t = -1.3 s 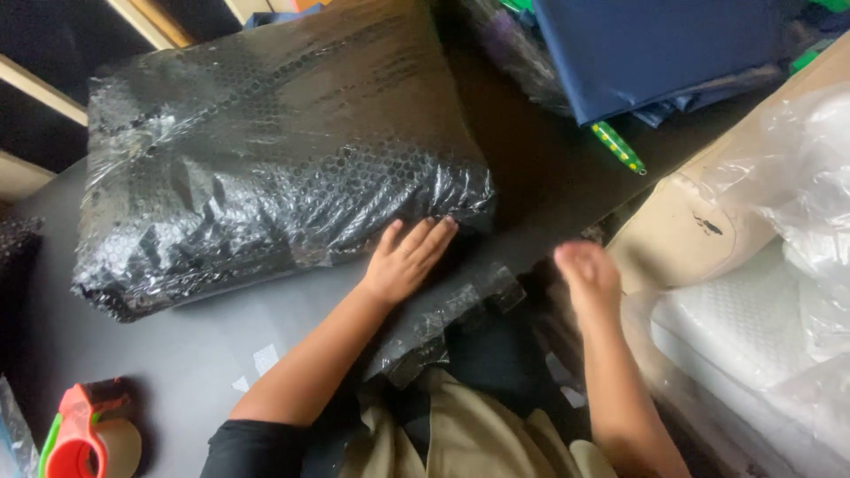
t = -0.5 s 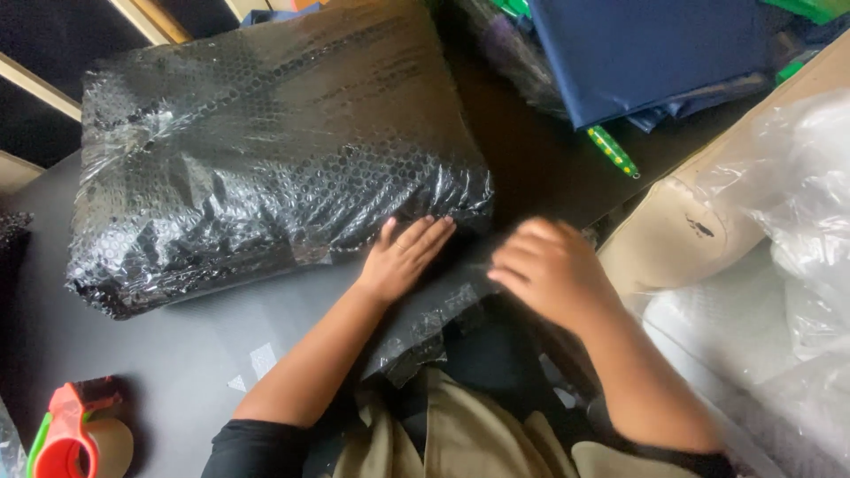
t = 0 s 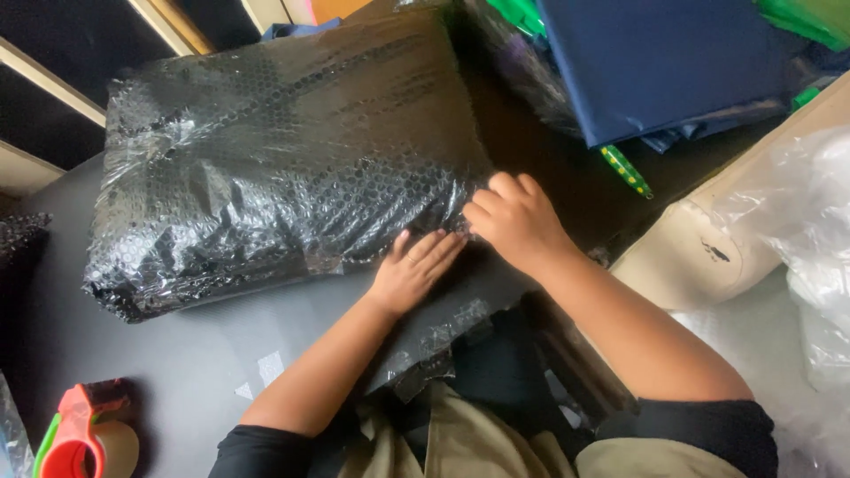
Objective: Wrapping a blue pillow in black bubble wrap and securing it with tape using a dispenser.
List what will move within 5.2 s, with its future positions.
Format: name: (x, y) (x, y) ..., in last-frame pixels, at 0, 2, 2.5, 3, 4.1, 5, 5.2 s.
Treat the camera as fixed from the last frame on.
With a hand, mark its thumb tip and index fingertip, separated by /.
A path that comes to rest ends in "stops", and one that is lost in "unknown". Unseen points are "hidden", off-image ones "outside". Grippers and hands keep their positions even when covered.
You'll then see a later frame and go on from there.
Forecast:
black bubble-wrapped package: (290, 166) (301, 151) (304, 149) (316, 147) (222, 228) (265, 160) (270, 174)
left hand: (437, 266)/(461, 245) outside outside unknown
right hand: (474, 228)/(471, 211) (504, 196)/(503, 180) (505, 198)/(504, 178) (514, 198)/(509, 179) (406, 196)/(419, 162) (195, 420)/(140, 371) (306, 234)/(296, 219)

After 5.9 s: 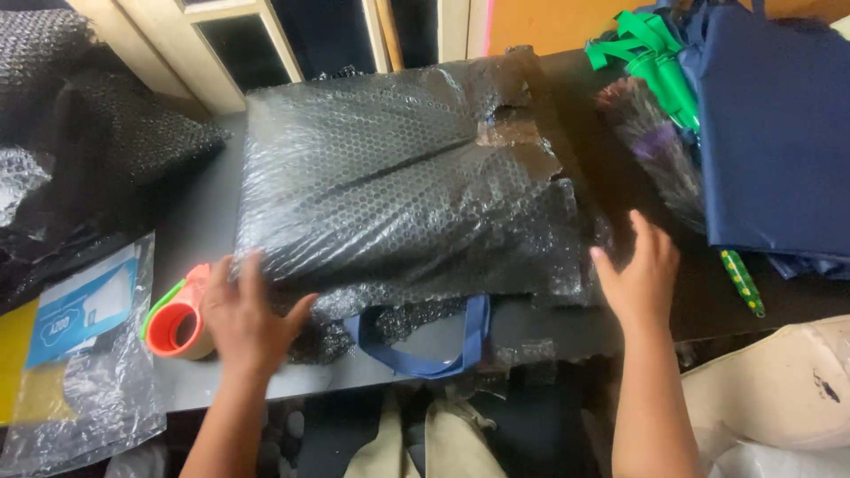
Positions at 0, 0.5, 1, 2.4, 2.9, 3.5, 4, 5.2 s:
left hand: (312, 298)/(263, 256) (402, 277)/(400, 274) (376, 250)/(373, 248) (412, 282)/(411, 285) (424, 298)/(410, 275) (412, 291)/(416, 277) (394, 279)/(396, 279) (409, 281)/(415, 257)
right hand: (589, 255)/(619, 219) (464, 363)/(458, 347) (465, 167)/(467, 172) (475, 299)/(466, 270) (474, 261)/(478, 251) (461, 254)/(459, 249) (461, 255)/(464, 251) (562, 386)/(548, 374)

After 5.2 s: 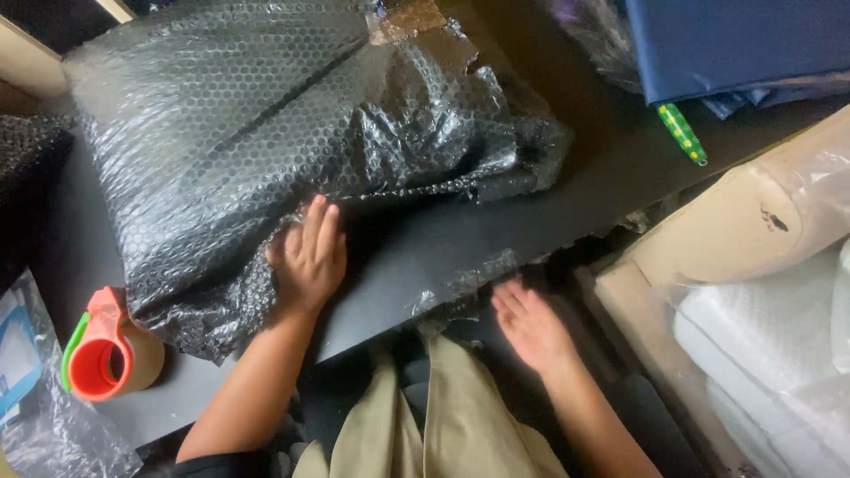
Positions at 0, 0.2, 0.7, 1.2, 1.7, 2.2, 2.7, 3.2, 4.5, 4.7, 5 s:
black bubble-wrapped package: (303, 139) (301, 142) (296, 133) (293, 118) (289, 114) (292, 122) (289, 112) (315, 108) (317, 101) (315, 96) (319, 88)
clear tape strip: (501, 264) (501, 264) (409, 278) (332, 192) hidden hidden hidden hidden hidden hidden hidden
left hand: (341, 238)/(336, 210) (336, 237)/(334, 210) (330, 237)/(331, 211) (329, 236)/(330, 207) (334, 235)/(331, 207) (321, 272)/(324, 252) (184, 315)/(133, 281) (240, 327)/(230, 294) (296, 289)/(294, 280) (294, 286)/(293, 273) (293, 276)/(261, 266)
right hand: (528, 291)/(513, 283) (514, 287)/(515, 286) (418, 280)/(418, 275) (337, 190)/(345, 189) (349, 213)/(330, 190) (360, 222)/(327, 174) (405, 141)/(400, 112) (384, 206)/(348, 189) (282, 303)/(295, 299) (309, 302)/(317, 295) (298, 264)/(267, 258)

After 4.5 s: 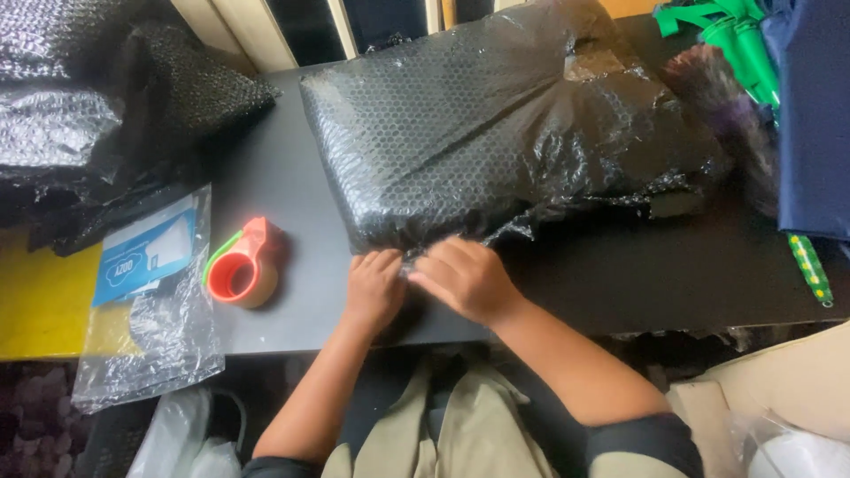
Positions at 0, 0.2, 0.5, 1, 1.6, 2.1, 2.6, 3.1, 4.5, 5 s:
black bubble-wrapped package: (494, 130) (492, 126) (493, 122) (496, 122) (484, 154) (475, 153) (480, 138) (480, 126) (490, 129) (460, 127)
clear tape strip: (546, 327) (546, 327) (546, 327) (546, 327) (546, 327) (547, 328) (499, 307) (361, 202) hidden hidden
left hand: (404, 275)/(405, 267) (404, 271)/(408, 260) (403, 263)/(384, 245) (376, 237)/(380, 210) (374, 244)/(371, 211) (374, 243)/(372, 210) (375, 243)/(373, 211) (375, 243)/(374, 216) (356, 230)/(347, 199) (435, 257)/(441, 247)
right hand: (413, 274)/(424, 275) (428, 284)/(435, 281) (423, 252)/(402, 238) (475, 235)/(472, 185) (566, 368)/(558, 356) (551, 348)/(557, 345) (519, 328)/(528, 326) (392, 232)/(388, 215) (456, 215)/(458, 183) (652, 275)/(671, 269)

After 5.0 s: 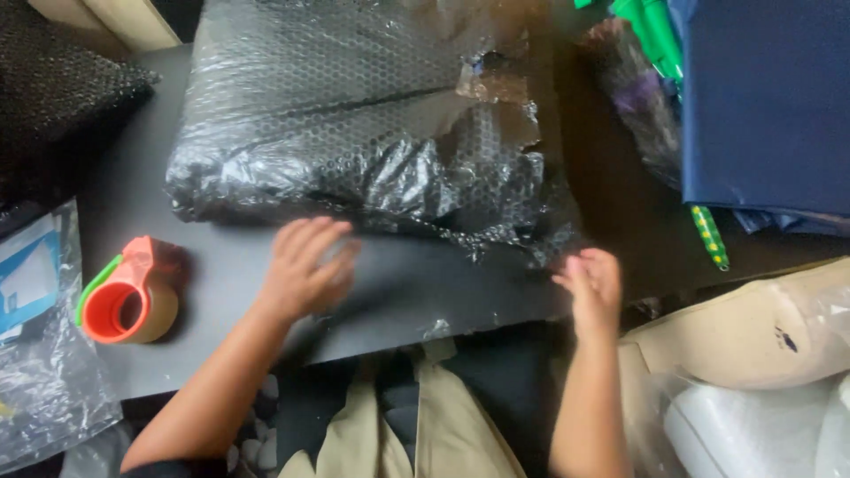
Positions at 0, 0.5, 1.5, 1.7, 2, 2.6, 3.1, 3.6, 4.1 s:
black bubble-wrapped package: (372, 113) (375, 113) (382, 111) (382, 109) (380, 110) (387, 114) (381, 119) (375, 133) (377, 125)
clear tape strip: (438, 336) (438, 336) (438, 336) (438, 336) (438, 336) (438, 336) (438, 336) (433, 342) (423, 382)
left hand: (353, 263)/(357, 252) (494, 247)/(505, 239) (500, 258)/(500, 254) (503, 250)/(504, 249) (491, 237)/(497, 230) (510, 240)/(522, 228) (478, 226)/(509, 208) (489, 223)/(504, 205) (483, 222)/(502, 206)
right hand: (570, 260)/(588, 252) (578, 261)/(589, 250) (503, 290)/(512, 240) (509, 270)/(514, 238) (534, 237)/(533, 230) (531, 210)/(558, 202) (549, 266)/(554, 269) (443, 355)/(442, 354) (436, 394)/(450, 395)

